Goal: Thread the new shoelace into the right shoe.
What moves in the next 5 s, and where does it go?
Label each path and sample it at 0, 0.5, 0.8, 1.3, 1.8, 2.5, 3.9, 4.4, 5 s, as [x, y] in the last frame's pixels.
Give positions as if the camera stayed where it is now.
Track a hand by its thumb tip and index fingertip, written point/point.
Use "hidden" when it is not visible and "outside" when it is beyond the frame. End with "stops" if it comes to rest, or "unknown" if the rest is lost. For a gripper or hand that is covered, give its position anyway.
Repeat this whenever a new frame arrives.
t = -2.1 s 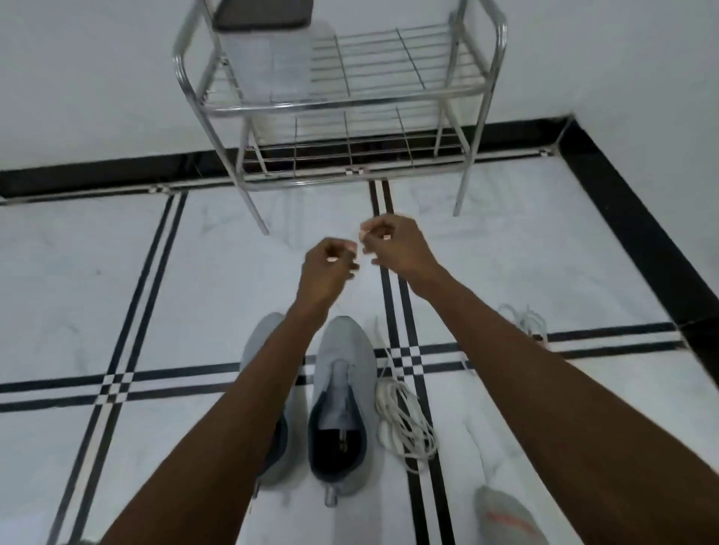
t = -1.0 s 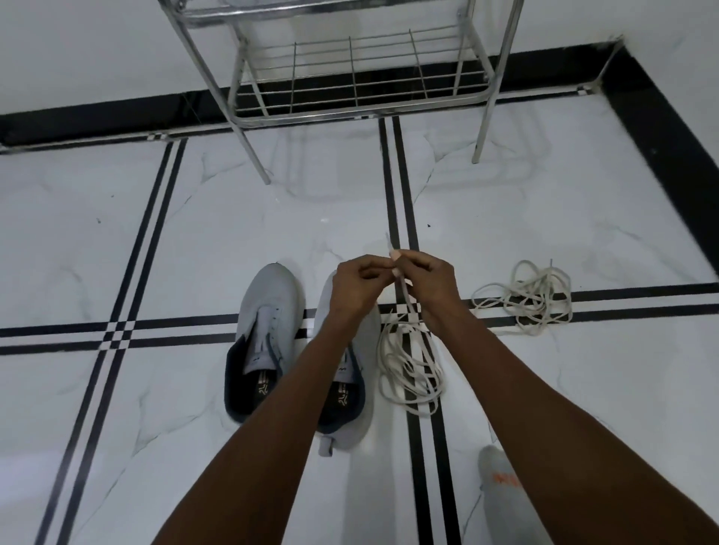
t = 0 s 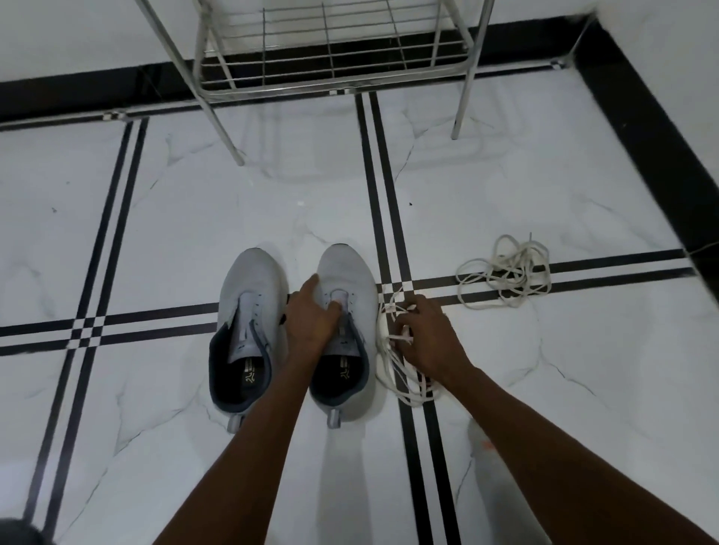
grey sneaker: [343, 331] [368, 325] [371, 324] [372, 328] [372, 328] [372, 328] [372, 328] [367, 329] [364, 328]
white shoelace: [402, 354] [448, 332] [445, 323] [439, 318] [441, 315] [425, 294] [428, 323] [425, 301] [426, 295]
left hand: [338, 298]/[312, 278] [365, 288]/[338, 268] [367, 293]/[342, 276] [395, 266]/[387, 257] [392, 247]/[395, 252] [347, 221]/[351, 246] [361, 258]/[355, 257] [356, 292]/[352, 291] [346, 294]/[349, 286]
right hand: [391, 343]/[395, 336] [460, 303]/[462, 307] [436, 277]/[438, 279] [410, 258]/[408, 261] [402, 255]/[398, 234] [435, 244]/[427, 251] [365, 264]/[361, 261] [364, 290]/[360, 291] [362, 289]/[360, 299]

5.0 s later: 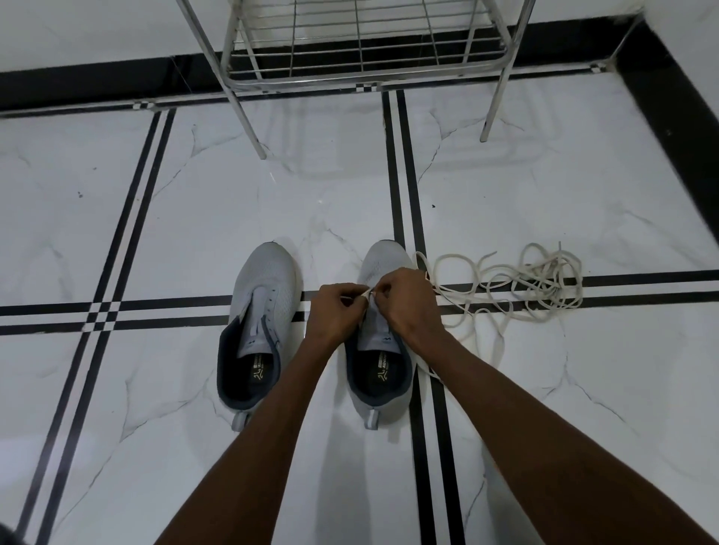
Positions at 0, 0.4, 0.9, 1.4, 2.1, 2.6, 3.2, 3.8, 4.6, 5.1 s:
grey sneaker: [379, 331] [383, 331] [384, 329] [386, 330] [391, 333] [393, 333] [394, 336] stops
white shoelace: [447, 301] [451, 300] [454, 297] [449, 293] [450, 297] [453, 301] [450, 298] [374, 297] [415, 286] [396, 275]
left hand: [362, 295]/[365, 286] [365, 294]/[367, 291] [351, 280]/[354, 285] [341, 289]/[338, 267] [364, 297]/[367, 285] [363, 293]/[367, 281] [358, 296]/[365, 297] [366, 295]/[366, 295] [411, 278]/[406, 263] [378, 260]/[384, 263]
right hand: [378, 291]/[376, 301] [377, 293]/[383, 287] [376, 287]/[382, 302] [379, 291]/[384, 310] [378, 292]/[383, 309] [379, 294]/[386, 302] [376, 296]/[386, 305] [382, 293]/[388, 304] [413, 274]/[412, 274] [408, 269]/[417, 266]

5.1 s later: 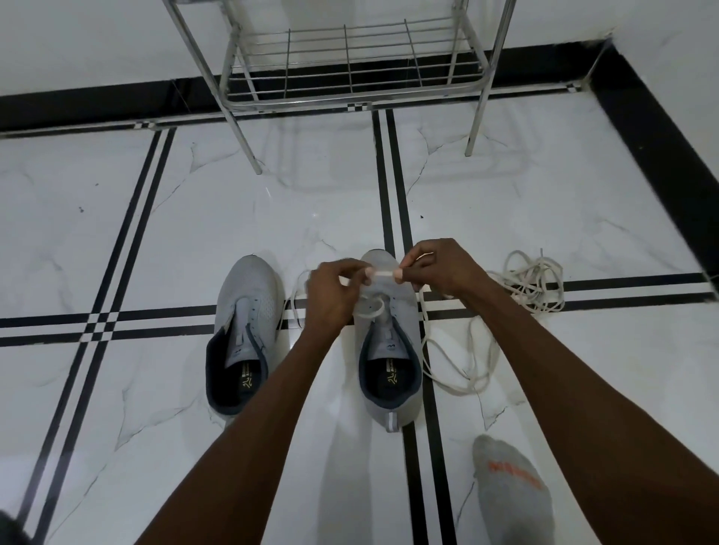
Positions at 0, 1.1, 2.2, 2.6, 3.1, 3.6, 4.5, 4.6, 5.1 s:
white shoelace: [384, 281] [382, 289] [314, 304] stops
left hand: [368, 267]/[373, 269] [377, 283]/[379, 283] [385, 302]/[382, 300] [385, 298]/[382, 299] [385, 302]/[388, 302] [382, 300]/[379, 299] [389, 300]/[389, 306] [388, 298]/[389, 305] [383, 302]/[382, 303]
right hand: [396, 275]/[405, 272] [388, 277]/[404, 275] [405, 308]/[397, 301] [401, 307]/[394, 300] [398, 298]/[398, 302] [400, 298]/[396, 308] [398, 295]/[398, 286] [391, 301]/[392, 303] [390, 301]/[392, 303]

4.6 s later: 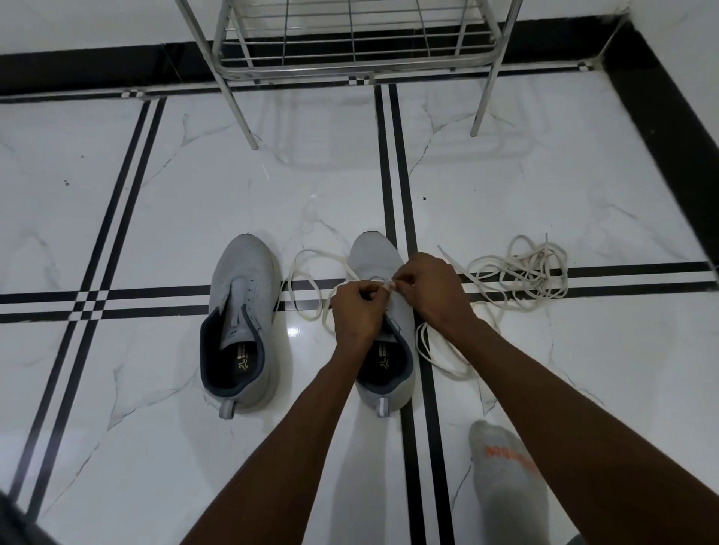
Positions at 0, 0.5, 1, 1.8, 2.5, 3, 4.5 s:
grey sneaker: [383, 323] [380, 323] [381, 326] [370, 329] [365, 328] [365, 328] [358, 306]
white shoelace: [315, 283] [313, 281] [388, 283] [391, 286] [385, 285] [383, 286] [371, 60]
left hand: [389, 281]/[390, 288] [383, 285]/[383, 286] [377, 288]/[381, 302] [370, 287]/[370, 288] [362, 292]/[368, 299] [363, 291]/[368, 305] outside
right hand: [391, 284]/[393, 287] [390, 285]/[392, 287] [395, 282]/[390, 276] [434, 278]/[432, 289] [429, 281]/[425, 281] [407, 282]/[405, 286] outside

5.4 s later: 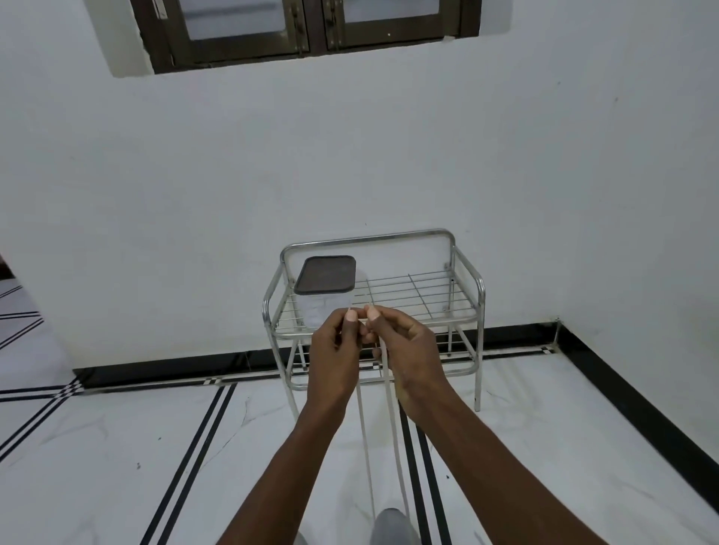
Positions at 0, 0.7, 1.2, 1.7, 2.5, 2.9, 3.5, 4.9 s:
white shoelace: [388, 393] outside outside outside outside outside outside [389, 397]
left hand: [352, 311]/[371, 312] [370, 436]/[376, 431] outside outside outside outside [372, 516]/[382, 518] [369, 302]/[372, 294]
right hand: [372, 311]/[366, 307] [398, 438]/[397, 439] outside outside outside outside [414, 512]/[413, 511] [381, 305]/[375, 301]

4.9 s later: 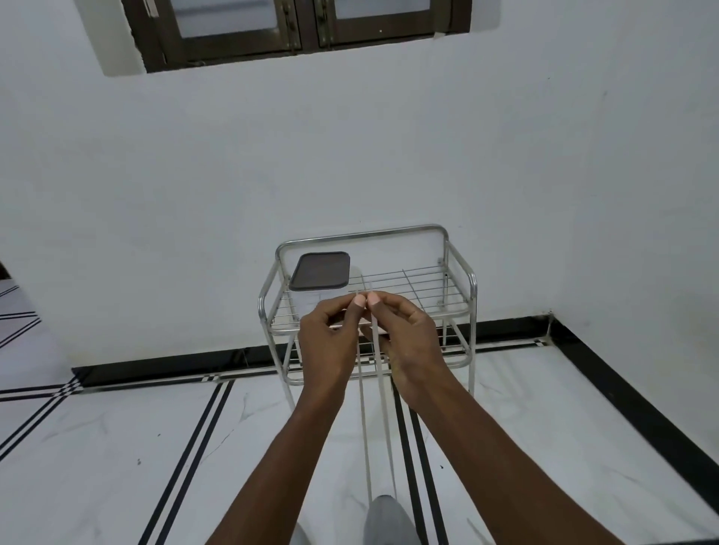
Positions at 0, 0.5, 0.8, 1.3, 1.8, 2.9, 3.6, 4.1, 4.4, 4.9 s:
grey sneaker: [389, 524] [389, 524] [389, 524] outside outside outside outside outside outside outside
white shoelace: [380, 388] [377, 389] [388, 531] [364, 532] [355, 533] [358, 538] [361, 541] [362, 544] outside outside
left hand: [360, 297]/[363, 289] [361, 295]/[361, 287] [353, 378]/[352, 373] [380, 539]/[361, 533] outside outside outside outside outside outside
right hand: [372, 300]/[366, 296] [370, 298]/[365, 294] [388, 385]/[388, 387] outside/[399, 544] outside outside outside outside outside outside

